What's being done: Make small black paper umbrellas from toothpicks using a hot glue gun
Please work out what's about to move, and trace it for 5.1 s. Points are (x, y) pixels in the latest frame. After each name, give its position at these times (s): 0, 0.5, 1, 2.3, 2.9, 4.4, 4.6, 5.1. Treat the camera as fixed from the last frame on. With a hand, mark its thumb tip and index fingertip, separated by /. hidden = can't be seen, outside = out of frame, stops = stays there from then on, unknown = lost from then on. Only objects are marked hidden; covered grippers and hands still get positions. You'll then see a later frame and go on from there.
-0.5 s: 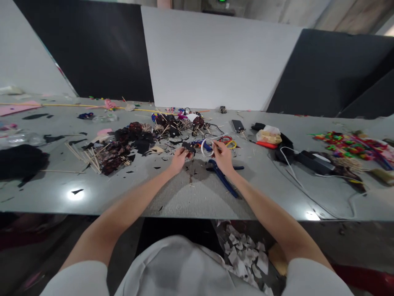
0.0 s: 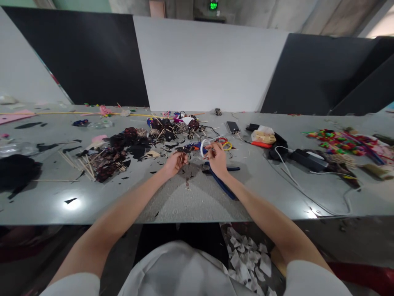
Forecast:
white tape roll: (206, 149) (197, 151) (195, 155) (193, 153) (194, 152) (191, 158) (190, 162) (192, 157)
right hand: (209, 149)/(207, 148) (203, 153)/(199, 150) (200, 155)/(197, 151) (195, 159)/(193, 160) (198, 160)/(194, 159) (194, 163)/(194, 166) (192, 168)/(192, 170) (190, 164)/(191, 164)

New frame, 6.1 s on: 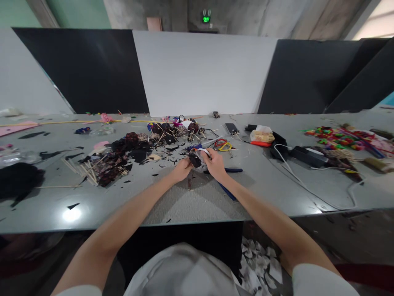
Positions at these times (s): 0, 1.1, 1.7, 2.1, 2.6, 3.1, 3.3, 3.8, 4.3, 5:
left hand: (194, 166)/(194, 166) (196, 162)/(195, 159) (196, 157)/(194, 158) (197, 157)/(194, 159) (197, 158)/(196, 158) (196, 162)/(197, 156) (196, 163)/(196, 158) (196, 160)/(195, 159) (196, 160)/(194, 158) (194, 158)/(190, 164)
right hand: (201, 152)/(201, 157) (196, 157)/(196, 155) (198, 155)/(194, 156) (197, 156)/(193, 156) (197, 155)/(194, 157) (197, 155)/(193, 157) (197, 156)/(194, 158) (197, 155)/(193, 157) (198, 155)/(194, 154) (198, 155)/(197, 155)

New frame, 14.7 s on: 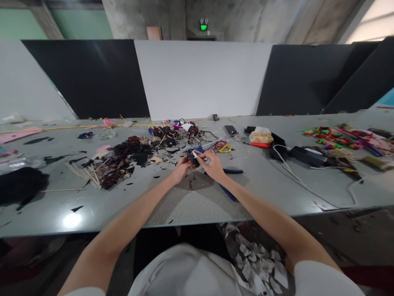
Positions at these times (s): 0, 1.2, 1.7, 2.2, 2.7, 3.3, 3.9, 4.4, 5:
white tape roll: (197, 155) (200, 167) stops
small black paper umbrella: (193, 160) (188, 151) (186, 155) (187, 155) (187, 154) (188, 155) (189, 156) (187, 156) (183, 153)
scissors with red and yellow handles: (220, 147) hidden (226, 145) (247, 139) (219, 157) (216, 160) (214, 160) (214, 161) (217, 157)
left hand: (194, 163)/(192, 161) (191, 153)/(188, 154) (187, 157)/(185, 157) (188, 155)/(184, 157) (188, 157)/(184, 158) (188, 159)/(185, 159) (191, 159)/(187, 158) (188, 159)/(187, 158) (184, 154)/(180, 156)

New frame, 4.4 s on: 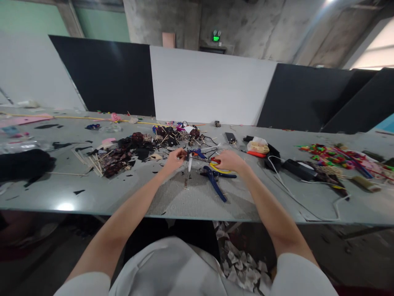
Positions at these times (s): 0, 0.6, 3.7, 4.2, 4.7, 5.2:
white tape roll: (190, 164) (190, 164) (190, 164) (190, 164) (201, 160) (209, 151)
small black paper umbrella: (186, 155) (183, 152) (192, 163) (193, 166) (196, 170) (195, 165)
scissors with red and yellow handles: (210, 163) (213, 159) (231, 157) (234, 158) stops
left hand: (186, 158)/(185, 158) (184, 153)/(180, 155) (195, 165)/(193, 164) (195, 169)/(193, 167) (197, 174)/(195, 172) (196, 168)/(198, 165)
right hand: (215, 164)/(219, 165) (216, 162)/(220, 162) (231, 159)/(235, 159) (204, 159)/(204, 152) (200, 160)/(200, 160) (216, 152)/(217, 154)

